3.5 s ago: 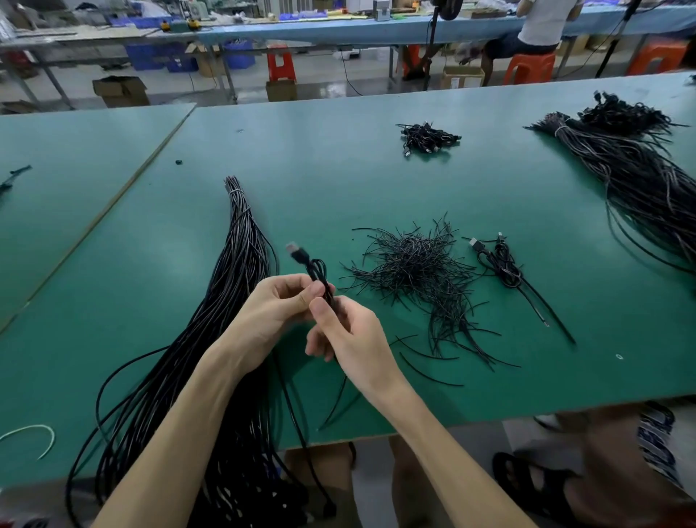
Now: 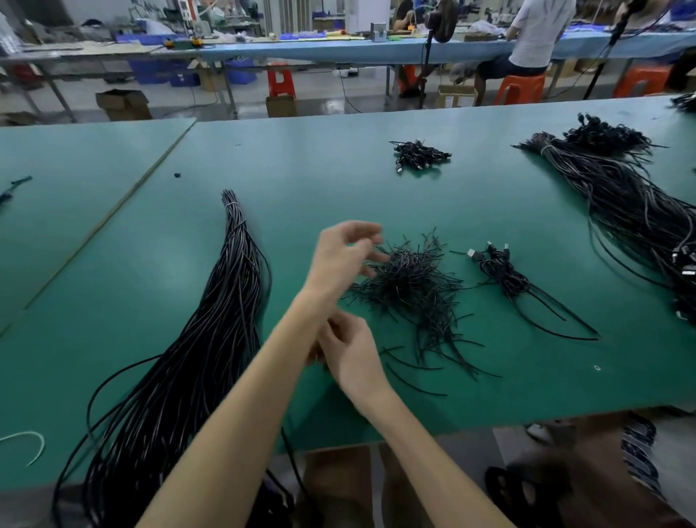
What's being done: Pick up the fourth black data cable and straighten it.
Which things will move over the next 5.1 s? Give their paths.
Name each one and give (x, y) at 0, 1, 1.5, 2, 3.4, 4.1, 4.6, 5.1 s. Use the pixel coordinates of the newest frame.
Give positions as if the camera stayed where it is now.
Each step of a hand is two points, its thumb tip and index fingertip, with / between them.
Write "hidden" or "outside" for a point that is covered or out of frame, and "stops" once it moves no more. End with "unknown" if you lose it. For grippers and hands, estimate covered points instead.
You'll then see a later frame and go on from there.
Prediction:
black USB data cable: hidden hidden (332, 301) (353, 314) (349, 271) (353, 238) (328, 344) (294, 322)
left hand: (365, 246)/(378, 235) (255, 282)/(252, 288) (353, 266)/(343, 263) (324, 344)/(328, 363) (309, 296)/(336, 255) (323, 291)/(328, 294) (315, 281)/(323, 301) (274, 264)/(285, 262)
right hand: (314, 314)/(303, 338) (312, 313)/(299, 332) (302, 318)/(293, 341) (372, 288)/(352, 314) (336, 306)/(327, 306) (350, 293)/(348, 302) (329, 297)/(332, 290) (296, 328)/(297, 337)

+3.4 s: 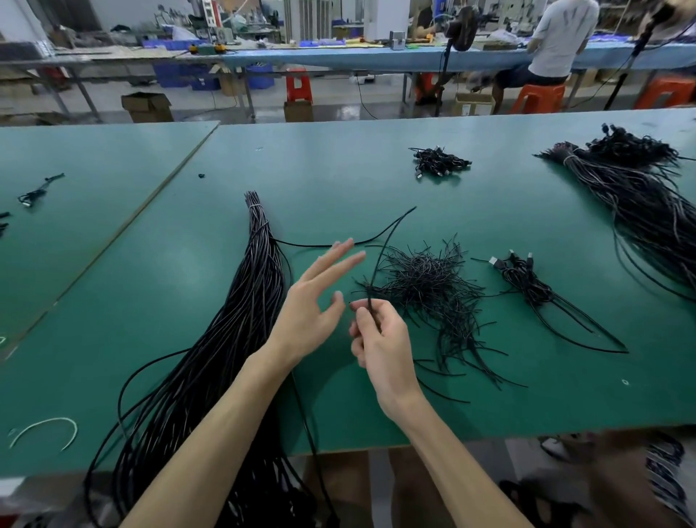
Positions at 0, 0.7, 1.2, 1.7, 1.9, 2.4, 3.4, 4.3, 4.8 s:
black USB data cable: (374, 274) (379, 242) (352, 346) (318, 323) (318, 320) (319, 316) (336, 290) (328, 302) (317, 300)
left hand: (333, 297)/(362, 258) (347, 293)/(352, 296) (341, 283)/(348, 302) (301, 264)/(312, 263) (290, 257)/(307, 261) (281, 248)/(298, 260) (325, 309)/(343, 312) (325, 275)/(352, 291) (279, 251)/(286, 287)
right hand: (360, 309)/(351, 308) (375, 296)/(372, 305) (355, 299)/(357, 293) (321, 329)/(322, 337) (323, 322)/(325, 339) (325, 314)/(328, 344) (357, 309)/(356, 294) (335, 312)/(325, 307) (310, 324)/(309, 335)

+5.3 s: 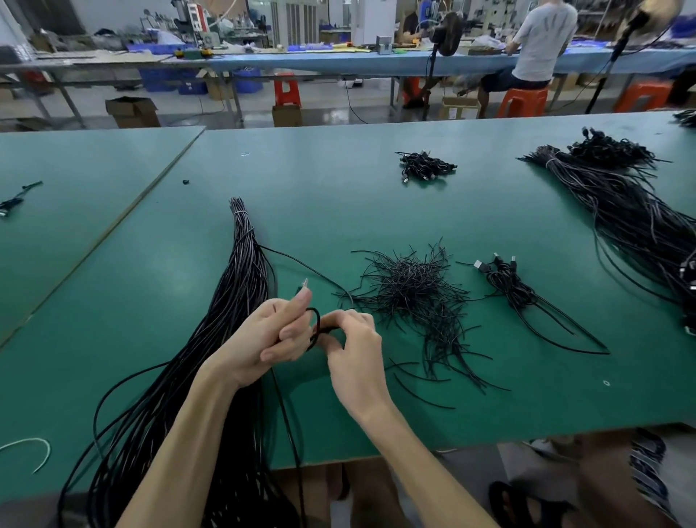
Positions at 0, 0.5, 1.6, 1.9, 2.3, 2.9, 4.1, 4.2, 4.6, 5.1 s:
black USB data cable: (318, 322) (326, 317) (305, 305) (290, 303) (292, 303) (331, 318) (306, 297) (304, 295) (277, 301) (276, 310)
left hand: (309, 289)/(280, 335) (333, 310)/(335, 346) (307, 296)/(317, 283) (282, 280)/(311, 274) (271, 279)/(268, 303) (330, 330)/(331, 354) (306, 308)/(314, 287) (304, 304)/(312, 288) (264, 276)/(296, 275) (246, 276)/(242, 286)
right hand: (322, 335)/(311, 330) (338, 327)/(329, 316) (315, 318)/(306, 308) (306, 327)/(293, 330) (289, 334)/(297, 346) (347, 317)/(328, 298) (340, 325)/(331, 296) (331, 319)/(323, 298) (305, 326)/(297, 335) (302, 332)/(296, 344)

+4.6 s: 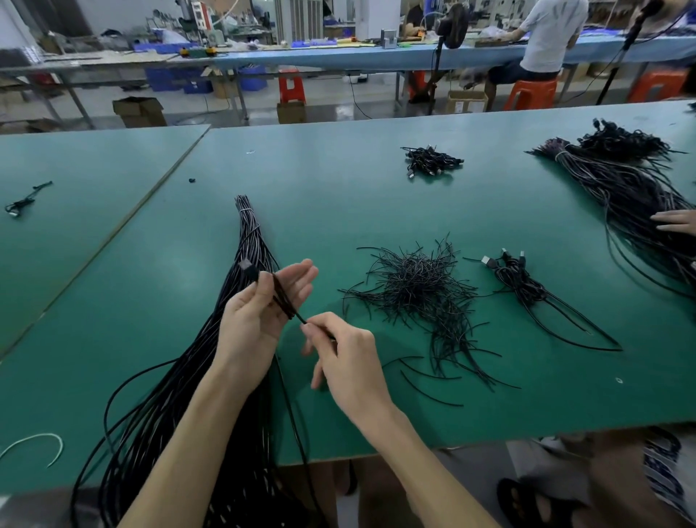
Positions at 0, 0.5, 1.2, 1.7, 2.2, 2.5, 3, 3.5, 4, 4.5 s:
black USB data cable: (283, 298) (281, 308) (299, 306) (309, 302) (310, 305) (306, 318) (313, 311) (314, 304) (311, 305) (303, 302)
left hand: (269, 274)/(302, 272) (251, 273)/(247, 284) (283, 282)/(273, 309) (295, 283)/(316, 308) (298, 293)/(313, 305) (304, 294)/(317, 305) (298, 292)/(311, 306) (314, 317)/(320, 308) (318, 314)/(319, 301) (312, 313)/(313, 294)
right hand: (311, 324)/(303, 333) (308, 330)/(302, 342) (310, 317)/(304, 304) (333, 312)/(328, 298) (321, 311)/(322, 295) (293, 338)/(310, 297) (309, 335)/(313, 293) (331, 322)/(329, 290) (326, 322)/(321, 292) (315, 323)/(317, 290)

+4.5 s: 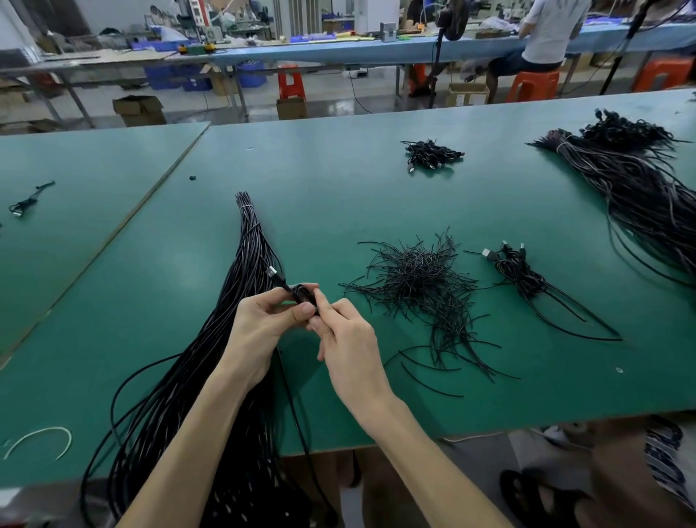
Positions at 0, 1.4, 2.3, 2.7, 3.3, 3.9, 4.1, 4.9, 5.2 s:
black USB data cable: (304, 296) (304, 297) (314, 301) (367, 282) (373, 279) (362, 283) (353, 287) (343, 294) (338, 298)
left hand: (313, 307)/(314, 288) (320, 306)/(312, 318) (333, 310)/(326, 320) (326, 297)/(334, 296) (339, 293)/(335, 304) (338, 312)/(344, 311) (339, 310)/(345, 310) (337, 308)/(339, 306) (337, 310)/(334, 312)
right hand: (316, 316)/(317, 284) (323, 323)/(319, 323) (332, 316)/(330, 342) (373, 291)/(358, 311) (381, 291)/(363, 310) (371, 293)/(355, 314) (364, 296)/(350, 318) (355, 303)/(346, 326) (349, 304)/(342, 330)

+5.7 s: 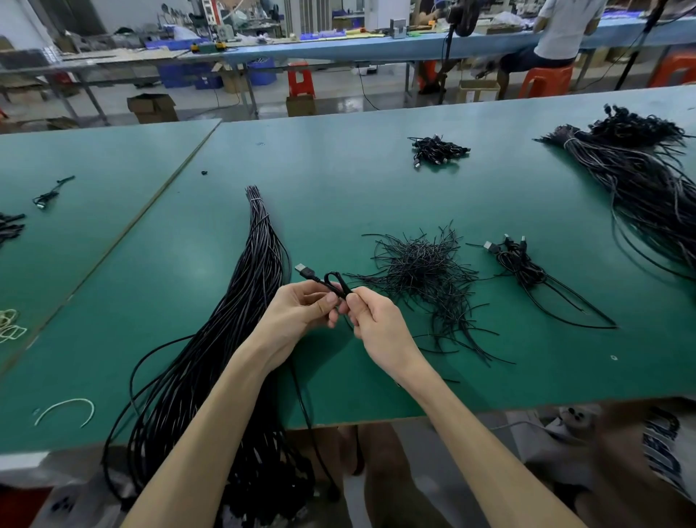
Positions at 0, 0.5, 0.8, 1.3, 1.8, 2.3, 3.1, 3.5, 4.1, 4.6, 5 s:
left hand: (337, 298)/(344, 297) (335, 304)/(346, 294) (332, 312)/(348, 293) (336, 300)/(351, 296) (341, 303)/(347, 290) (342, 299)/(341, 298) (342, 287)/(348, 292) (343, 295)/(354, 288) (337, 297)/(353, 287) (342, 307)/(350, 287) (339, 299)/(345, 288)
right hand: (351, 293)/(344, 316) (351, 296)/(331, 287) (353, 294)/(333, 299) (357, 290)/(345, 310) (349, 296)/(330, 301) (340, 301)/(334, 325) (347, 294)/(339, 316) (350, 291)/(340, 313) (352, 292)/(337, 299) (350, 293)/(339, 307) (348, 294)/(347, 319)

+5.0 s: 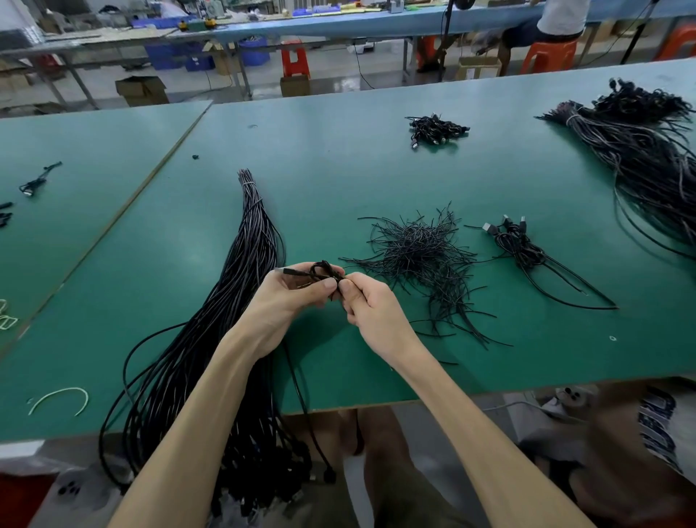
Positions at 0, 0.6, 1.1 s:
right hand: (343, 279)/(342, 304) (340, 275)/(343, 305) (336, 282)/(329, 298)

